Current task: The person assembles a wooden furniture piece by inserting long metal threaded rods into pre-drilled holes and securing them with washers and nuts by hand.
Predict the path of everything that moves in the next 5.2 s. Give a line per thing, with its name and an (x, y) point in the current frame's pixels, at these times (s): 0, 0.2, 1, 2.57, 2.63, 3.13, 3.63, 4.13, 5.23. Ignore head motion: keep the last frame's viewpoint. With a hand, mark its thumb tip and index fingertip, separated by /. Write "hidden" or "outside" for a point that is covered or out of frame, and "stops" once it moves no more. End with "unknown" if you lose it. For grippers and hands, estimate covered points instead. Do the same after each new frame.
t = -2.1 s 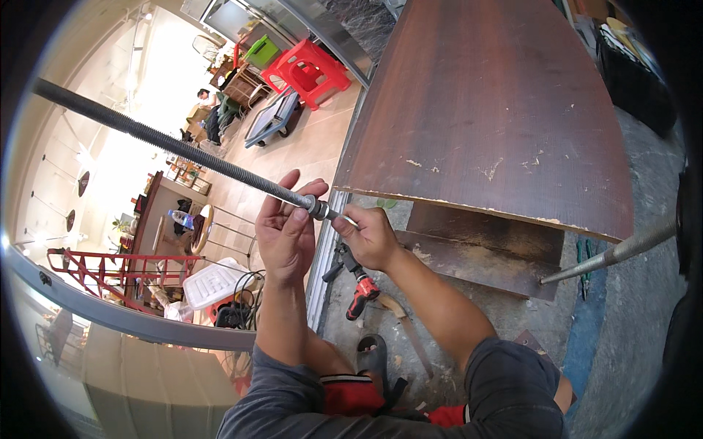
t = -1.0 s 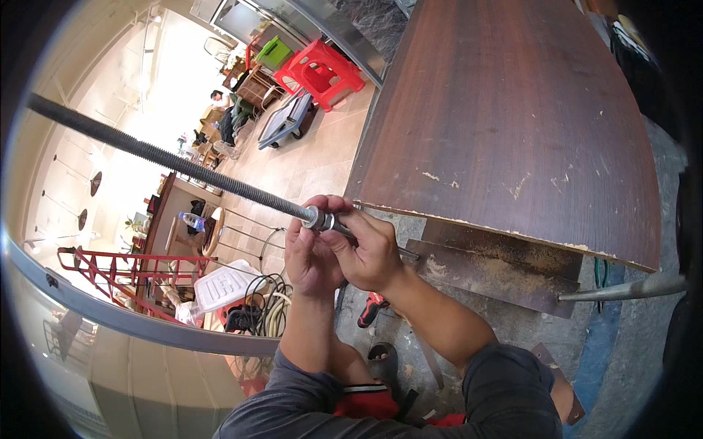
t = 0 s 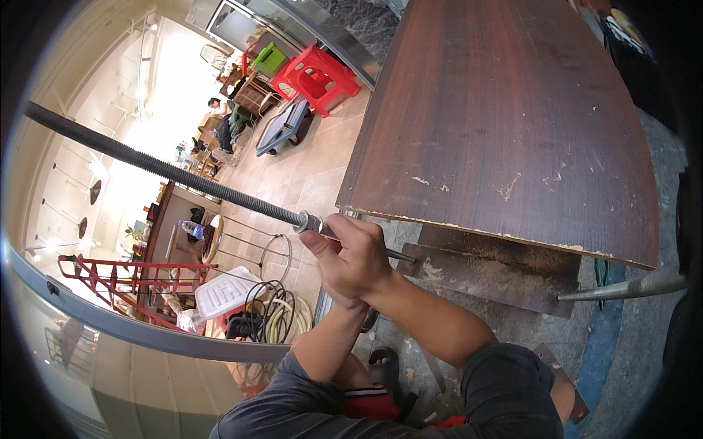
silver flange nut: (304, 222) (307, 222) (304, 223) (306, 223) (306, 220) (307, 215) (313, 211) (333, 210) (285, 209)
left hand: (323, 253)/(341, 233) (354, 253)/(378, 236) (262, 251)/(286, 210) (284, 236)/(273, 193) (278, 237)/(277, 188) (278, 237)/(295, 207) (371, 246)/(382, 231) (392, 240)/(402, 225) (297, 226)/(319, 200)
right hand: (304, 234)/(329, 242) (311, 231)/(336, 241) (315, 237)/(327, 233) (315, 240)/(328, 236) (314, 239)/(329, 234) (299, 227)/(316, 226) (302, 229)/(326, 232) (308, 228)/(320, 204) (306, 219)/(308, 208)

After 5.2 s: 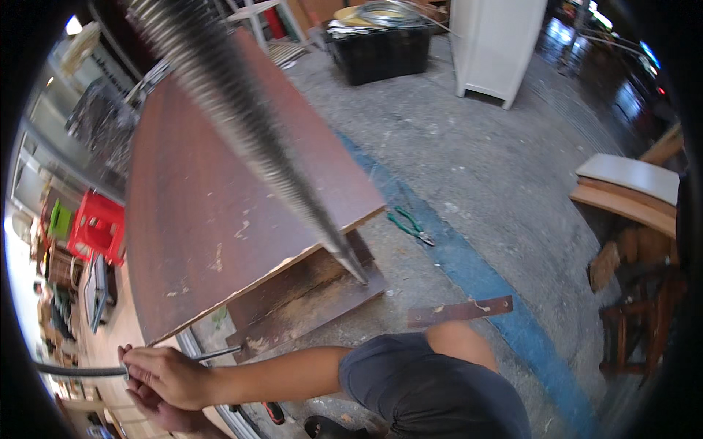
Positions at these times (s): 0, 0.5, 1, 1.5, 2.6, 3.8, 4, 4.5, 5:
left hand: (140, 379)/(141, 350) (131, 383)/(124, 364) (125, 398)/(119, 372) (127, 402)/(121, 380) (117, 366)/(101, 362) (124, 386)/(100, 371) (108, 405)/(100, 376) (108, 419)/(93, 373) (108, 423)/(99, 387)
right hand: (137, 370)/(134, 361) (142, 367)/(142, 362) (134, 357)/(139, 360) (131, 363)/(135, 360) (137, 367)/(147, 367) (146, 374)/(152, 371) stops

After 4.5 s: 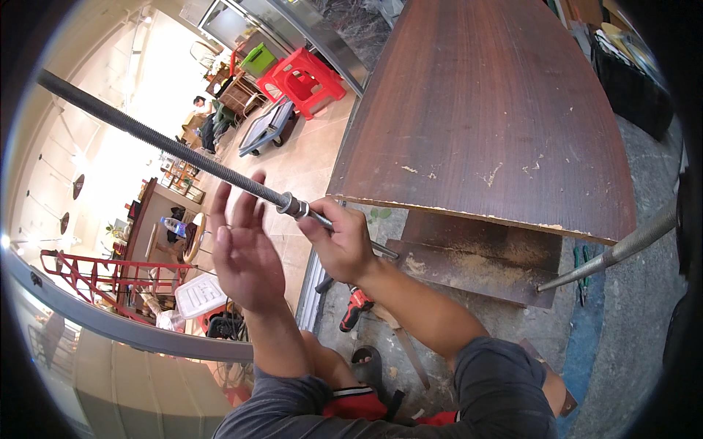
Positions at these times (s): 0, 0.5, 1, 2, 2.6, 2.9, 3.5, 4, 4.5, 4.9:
silver flange nut: (287, 203) (281, 201) (284, 195) (279, 199) (283, 193) (282, 191) (276, 193) (271, 193) stops
left hand: (205, 231)/(230, 182) (201, 234)/(224, 198) (206, 235)/(227, 189) (213, 242)/(228, 194) (214, 231)/(230, 186) (210, 235)/(229, 188) (211, 243)/(225, 196) (198, 246)/(207, 200) (199, 246)/(218, 203) (192, 256)/(205, 212)
right hand: (305, 211)/(307, 218) (300, 208)/(307, 216) (292, 221)/(305, 214) (290, 213)/(308, 219) (302, 202)/(312, 212) (293, 207)/(311, 211) (285, 216)/(312, 224) (292, 215)/(309, 220) (293, 209)/(310, 222) (295, 204)/(310, 221)

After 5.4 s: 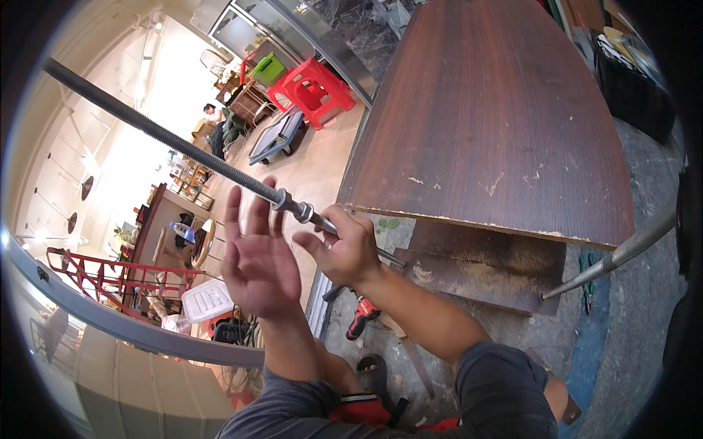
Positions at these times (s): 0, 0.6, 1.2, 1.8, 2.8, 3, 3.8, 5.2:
silver flange nut: (281, 200) (275, 198) (273, 198) (262, 195) (253, 194) (237, 180) (242, 175) (278, 195)
silver flange nut: (304, 212) (300, 212) (298, 212) (288, 208) (278, 207) (274, 196) (265, 188) hidden
left hand: (215, 249)/(236, 196) (205, 258)/(222, 214) (206, 261)/(226, 210) (201, 257)/(228, 198) (205, 246)/(233, 190) (185, 245)/(198, 200) (201, 239)/(215, 195) (296, 204)/(290, 164)
right hand: (298, 224)/(323, 232) (306, 213)/(320, 229) (298, 216)/(319, 226) (287, 222)/(313, 230) (289, 214)/(313, 231) (293, 200)/(306, 233) (276, 203)/(296, 200) (254, 192)/(271, 188)

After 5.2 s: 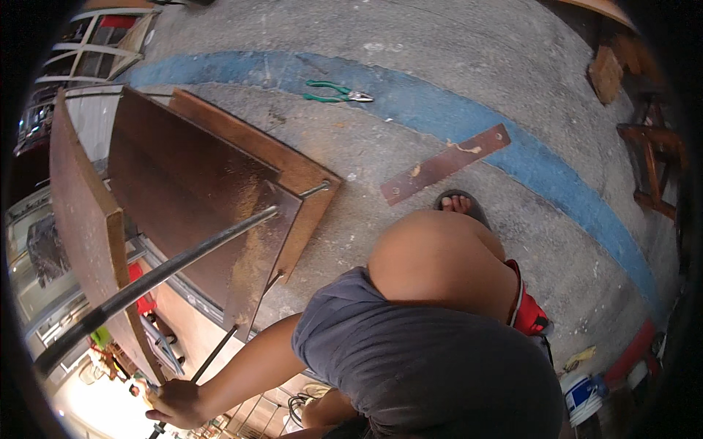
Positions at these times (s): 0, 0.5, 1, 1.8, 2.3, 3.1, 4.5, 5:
silver flange nut: (158, 428) hidden hidden outside (150, 438) (141, 421) (144, 432) (144, 432)
silver flange nut: hidden hidden hidden (167, 423) (165, 408) (153, 383) (154, 414) (157, 416)
left hand: (160, 424)/(141, 410) (156, 415)/(138, 395) (157, 427)/(137, 402) outside outside outside/(154, 428) (165, 420)/(140, 411) (168, 426)/(143, 407)
right hand: (161, 435)/(162, 419) (163, 433)/(166, 420) (165, 433)/(169, 419) (166, 425)/(172, 416) (157, 404)/(170, 401) (166, 392)/(175, 382) (163, 401)/(173, 391) (168, 406)/(162, 393)

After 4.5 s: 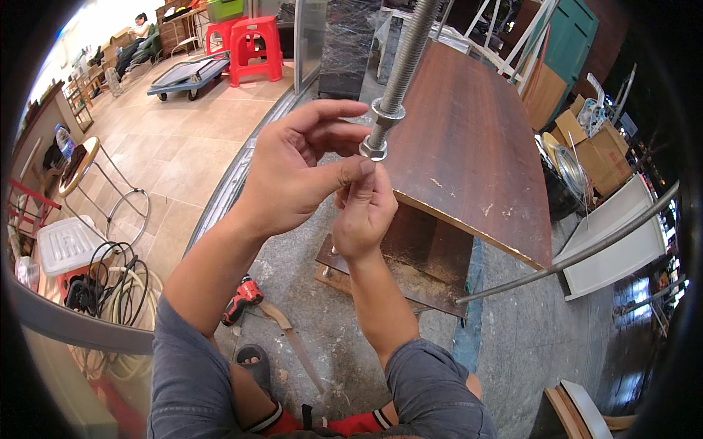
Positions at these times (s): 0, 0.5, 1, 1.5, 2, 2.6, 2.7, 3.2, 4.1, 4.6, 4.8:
silver flange nut: (387, 112) (387, 112) (387, 112) (387, 112) (387, 112) (387, 112) (387, 112) (391, 116) (404, 112) (401, 118) (403, 107)
silver flange nut: (373, 149) (368, 152) (374, 151) (380, 150) (379, 151) (377, 148) (369, 145) (379, 146) (385, 137) (389, 143) (386, 136)
left hand: (368, 168)/(359, 108) (354, 165)/(370, 123) (350, 149)/(364, 147) (338, 194)/(356, 122) (341, 202)/(354, 115) (330, 169)/(340, 113) (270, 154)/(301, 89) (316, 109)/(347, 80) (203, 106)/(272, 46) (318, 119)/(346, 56) (292, 99)/(318, 39)
right hand: (365, 169)/(344, 178) (361, 175)/(345, 157) (367, 171)/(345, 172) (369, 176)/(351, 172) (368, 176)/(351, 169) (362, 175)/(346, 185) (350, 174)/(337, 184) (362, 172)/(349, 187) stops

